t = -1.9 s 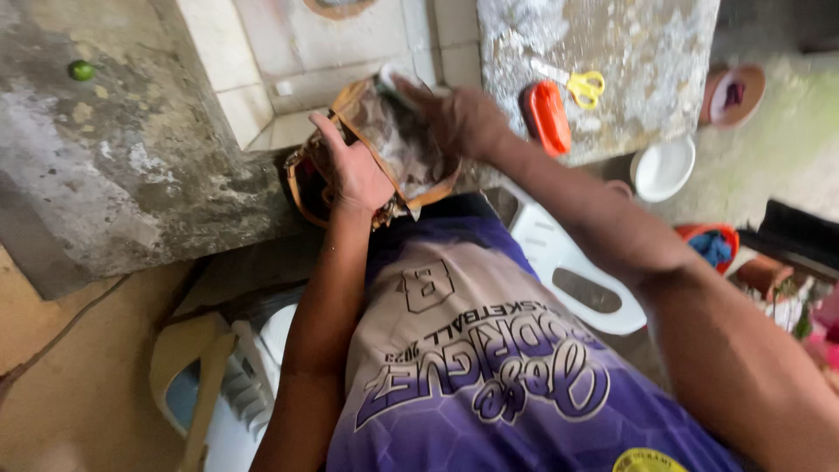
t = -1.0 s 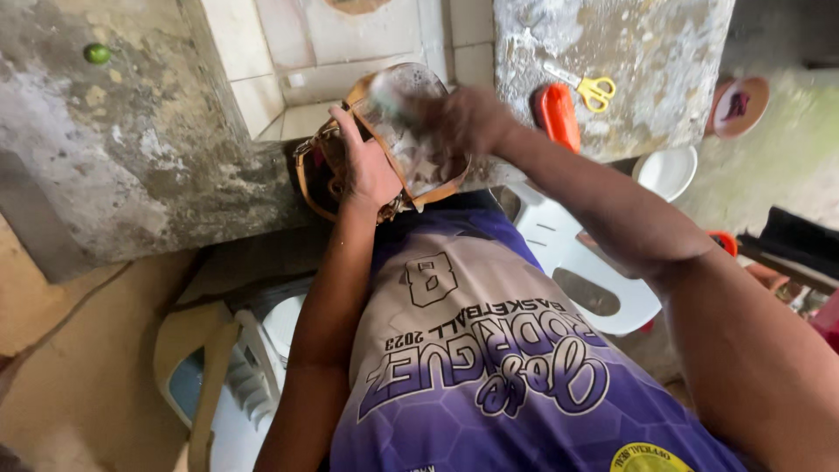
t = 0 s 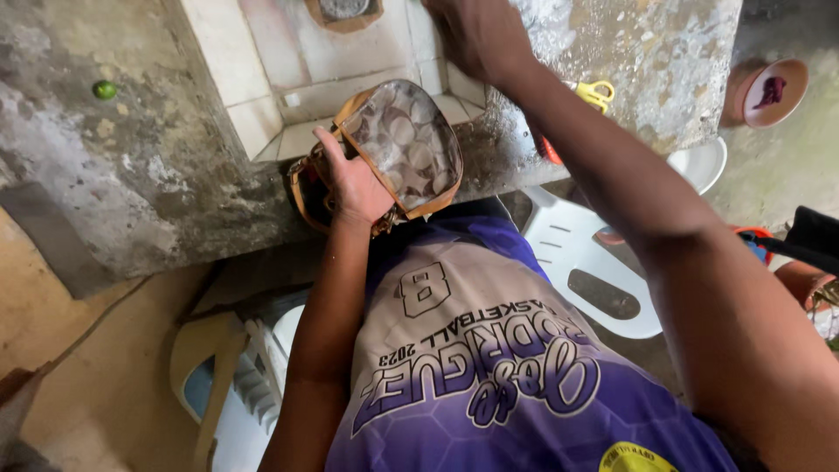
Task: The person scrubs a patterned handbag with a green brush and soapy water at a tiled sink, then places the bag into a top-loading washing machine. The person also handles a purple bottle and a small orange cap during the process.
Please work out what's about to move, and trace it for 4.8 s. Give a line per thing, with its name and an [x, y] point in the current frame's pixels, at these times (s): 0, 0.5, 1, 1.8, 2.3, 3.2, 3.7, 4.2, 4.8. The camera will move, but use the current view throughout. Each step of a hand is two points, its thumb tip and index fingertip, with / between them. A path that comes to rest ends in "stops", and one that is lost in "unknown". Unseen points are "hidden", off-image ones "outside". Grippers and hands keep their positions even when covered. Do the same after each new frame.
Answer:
brown patterned handbag: [393, 151] [395, 163] [389, 150] [397, 155] [400, 151] [415, 132] [416, 134] [412, 139] [394, 159]
green and white scrub brush: [367, 107] [335, 70] [400, 67] [433, 26] [503, 89] [517, 140] stops
left hand: [318, 133]/[394, 113] [304, 132]/[390, 106] [305, 139]/[387, 114] [312, 145]/[396, 126] [348, 146]/[378, 127] [346, 152]/[388, 115] [358, 153]/[395, 116] [370, 158]/[392, 121] [344, 175]/[381, 141]
right hand: [445, 48]/outside [396, 110]/[356, 55] [426, 116]/[386, 76] [394, 113]/[441, 4] [509, 118]/[511, 71] outside [491, 114]/[445, 67] [459, 152]/[430, 88] [455, 86]/[435, 20]

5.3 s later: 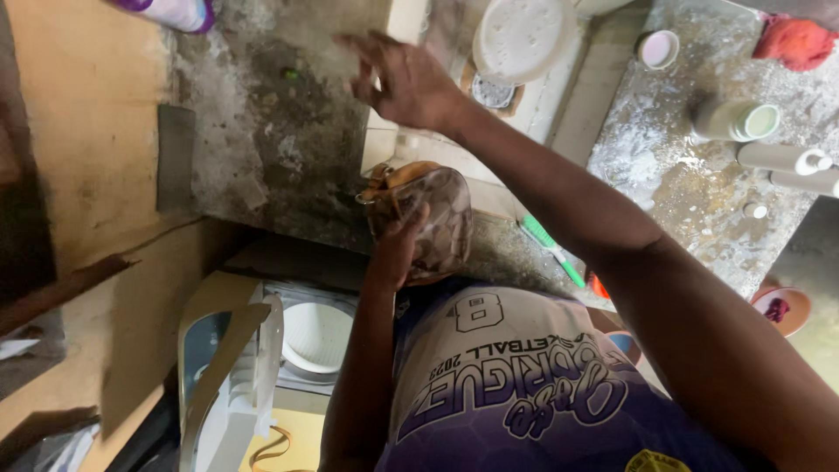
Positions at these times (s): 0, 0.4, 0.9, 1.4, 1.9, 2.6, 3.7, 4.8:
brown patterned handbag: [426, 220] [398, 225] [411, 232] [380, 229] stops
purple bottle: [168, 10] [168, 10] [168, 10] [168, 10] [137, 25] [507, 171] [570, 149] [641, 105]
small orange bottle cap: hidden hidden hidden outside [78, 8] [522, 153] [602, 115] [475, 136]
left hand: [420, 211]/[416, 213] [349, 199]/[359, 205] [391, 203]/[370, 207] [106, 26]/[41, 13] [93, 13]/[58, 5] [542, 162]/[516, 146] [617, 131]/[605, 78] [499, 134]/[487, 152]
right hand: [344, 76]/[330, 27] [421, 177]/[405, 157] [463, 194]/[454, 175] [508, 219]/[502, 190] [543, 236]/[540, 209] [527, 202]/[542, 140] [582, 184]/[618, 130] [638, 102]/[649, 97]

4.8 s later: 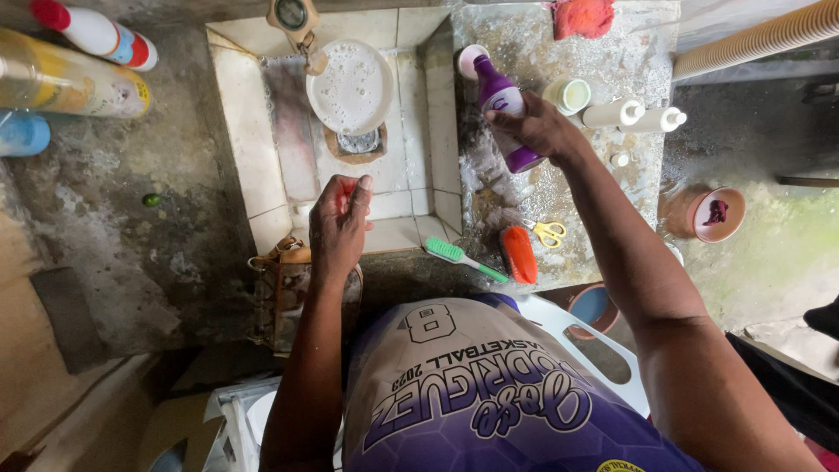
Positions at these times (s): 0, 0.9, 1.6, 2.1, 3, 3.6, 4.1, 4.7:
purple bottle: [506, 115] [515, 109] [517, 112] [516, 113] [442, 243] [377, 300] [85, 277] [11, 227]
small orange bottle cap: [346, 187] [341, 180] [340, 184] [340, 187] [401, 228] [324, 298] [101, 269] outside
left hand: [366, 181]/[365, 199] [364, 175]/[363, 193] [365, 175]/[363, 192] [366, 180]/[366, 180] [406, 216]/[397, 203] [285, 228]/[331, 246] outside outside
right hand: [490, 117]/[502, 109] [496, 120]/[507, 101] [500, 122]/[509, 103] [506, 118]/[507, 104] [447, 270]/[441, 215] [390, 319]/[371, 267] [406, 252]/[401, 213] [438, 251]/[436, 227]

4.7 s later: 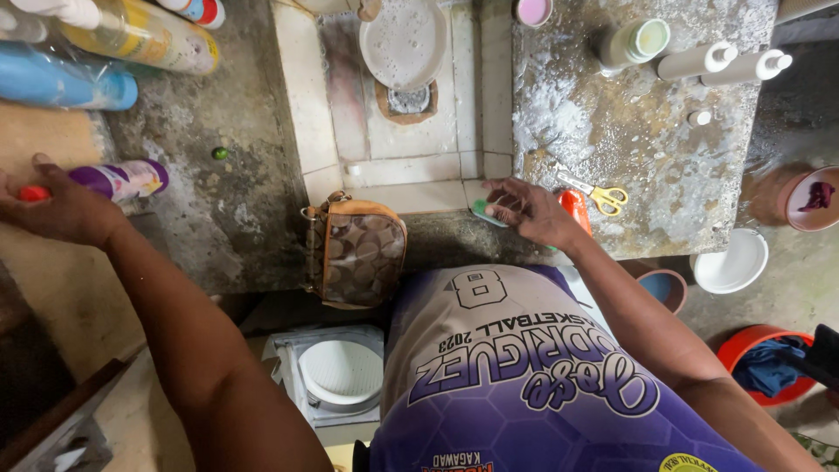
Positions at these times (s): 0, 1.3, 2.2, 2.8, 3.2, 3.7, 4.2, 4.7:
brown patterned handbag: [358, 253] [410, 216] [434, 190] [454, 180] [465, 177] [464, 177] [446, 175] [475, 179]
purple bottle: [111, 182] [155, 173] stops
small orange bottle cap: [33, 194] [112, 177] stops
left hand: [31, 157]/outside [377, 216]/[395, 194] [384, 220]/[413, 173] [425, 200]/[453, 160] [420, 204]/[451, 163] [408, 214]/[439, 170] [418, 195]/[438, 174] [426, 201]/[458, 162]
right hand: [490, 212]/[488, 187] [438, 210]/[426, 193] [533, 61]/[532, 12] [469, 184]/[450, 149] [500, 155]/[476, 114] [522, 36]/outside [490, 162]/[468, 129] [483, 184]/[465, 144]

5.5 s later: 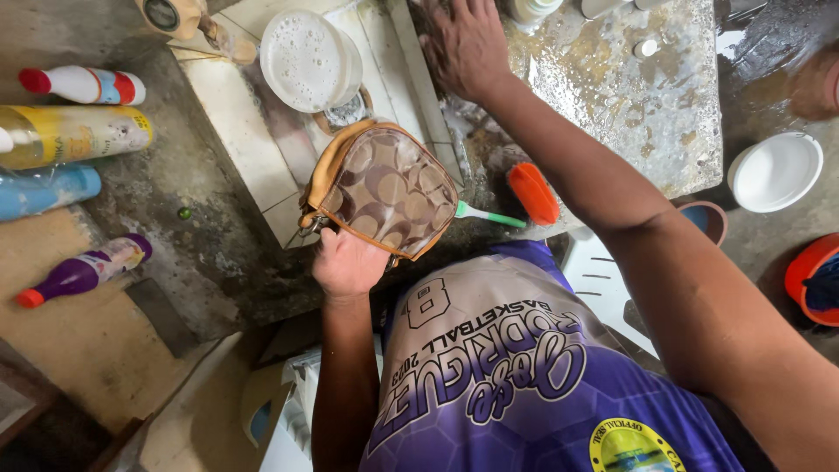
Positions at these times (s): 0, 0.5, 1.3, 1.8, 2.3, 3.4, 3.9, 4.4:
brown patterned handbag: [385, 190] [384, 185] [396, 190] [388, 186] [388, 191] [356, 244] [368, 241] [383, 232]
green and white scrub brush: [481, 214] [481, 214] [481, 214] [481, 214] [481, 214] [373, 112] [302, 92] [355, 181]
left hand: [323, 232]/[366, 181] [322, 224]/[363, 176] [332, 218]/[381, 172] [331, 221]/[378, 174] [324, 219]/[373, 172] [319, 247]/[338, 220] [344, 227]/[365, 209] [359, 214]/[378, 200]

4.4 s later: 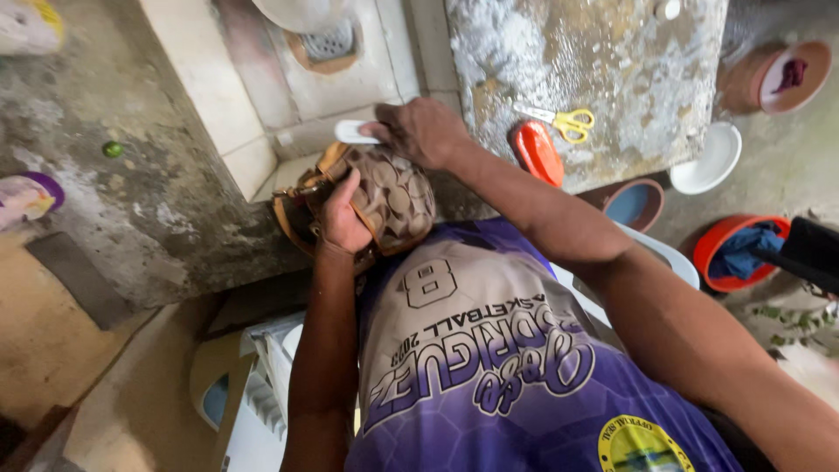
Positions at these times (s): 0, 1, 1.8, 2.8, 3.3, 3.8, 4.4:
green and white scrub brush: [367, 132] [421, 128] [384, 129] [374, 143] [399, 23] [351, 76] [417, 123]
left hand: [355, 172]/[377, 159] [365, 179]/[382, 169] [359, 178]/[378, 164] [362, 182]/[380, 163] [352, 203]/[366, 177] [384, 227]/[383, 204] [379, 226]/[373, 212]
right hand: [389, 134]/[410, 131] [401, 121]/[431, 122] [395, 132]/[419, 139] [397, 127]/[413, 127] [417, 19]/[430, 11] [396, 78]/[404, 71] [400, 130]/[428, 130]

